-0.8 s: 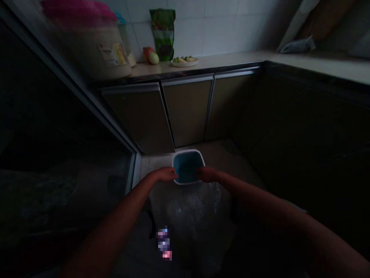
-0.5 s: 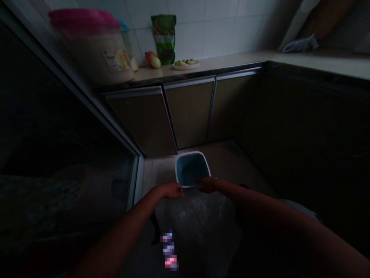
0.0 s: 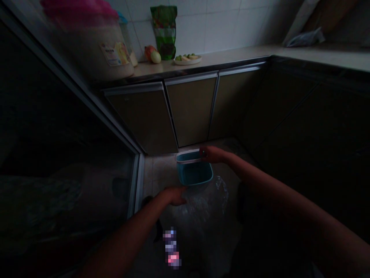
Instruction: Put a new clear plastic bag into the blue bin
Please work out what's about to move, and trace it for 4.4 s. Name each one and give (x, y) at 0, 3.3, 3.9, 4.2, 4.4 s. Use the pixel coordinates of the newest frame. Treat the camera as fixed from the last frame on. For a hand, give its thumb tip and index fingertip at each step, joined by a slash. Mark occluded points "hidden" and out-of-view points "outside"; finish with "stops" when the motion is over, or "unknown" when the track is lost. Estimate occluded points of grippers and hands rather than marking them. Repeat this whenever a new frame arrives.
white bin rim frame: (193, 156) (188, 138) stops
clear plastic bag: (203, 204) (202, 226) (209, 160) (197, 154) (196, 156)
left hand: (187, 204)/(187, 186) (182, 263)/(181, 251) (151, 179)/(158, 163) (153, 184)/(161, 155) (155, 187)/(163, 157)
right hand: (202, 160)/(201, 156) outside (243, 144)/(233, 134) unknown

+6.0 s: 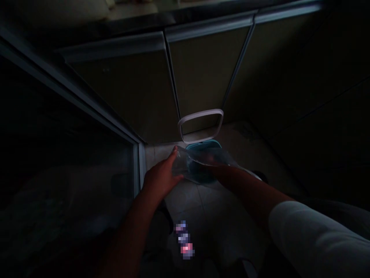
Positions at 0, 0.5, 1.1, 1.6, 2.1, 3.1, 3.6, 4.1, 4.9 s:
clear plastic bag: (199, 164) (202, 156) (208, 161) (209, 160) (209, 159) (206, 158) (209, 161) (210, 166) (210, 165)
left hand: (181, 175)/(176, 146) (185, 159)/(183, 146) (187, 156)/(189, 155) (186, 173)/(189, 149) (195, 154)/(189, 145) unknown

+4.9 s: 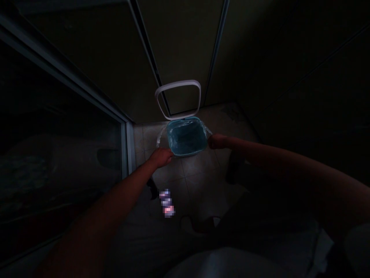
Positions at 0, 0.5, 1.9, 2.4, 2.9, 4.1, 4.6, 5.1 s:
white bin rim frame: (179, 100) (179, 100) (179, 100) (179, 99) (184, 110) (183, 97) (189, 100) (186, 101)
left hand: (170, 160)/(172, 160) (161, 135)/(161, 133) (165, 127)/(166, 128) (161, 116)/(160, 108) (162, 114)/(161, 113) (161, 104)/(163, 106) (166, 107)/(166, 106) (166, 106)/(166, 107)
right hand: (212, 147)/(211, 147) (210, 131)/(206, 127) (201, 120)/(203, 121) (199, 115)/(200, 106) (203, 111)/(205, 108) unknown

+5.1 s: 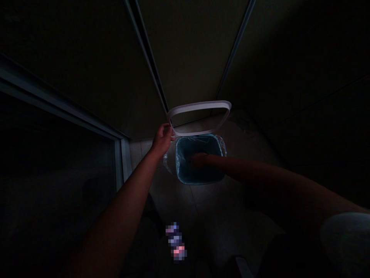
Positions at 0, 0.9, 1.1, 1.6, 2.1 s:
left hand: (172, 126)/(171, 126) (175, 126)/(174, 124) (175, 126)/(175, 124) (177, 140)/(176, 141) (176, 138)/(175, 140)

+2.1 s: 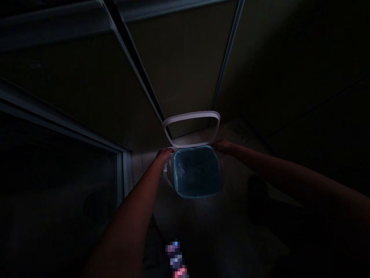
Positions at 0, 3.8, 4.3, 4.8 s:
blue plastic bin: (198, 171) (198, 171) (198, 171) (202, 180)
white bin rim frame: (192, 130) (192, 130) (192, 130) (202, 178)
clear plastic bag: (197, 171) hidden hidden (202, 180)

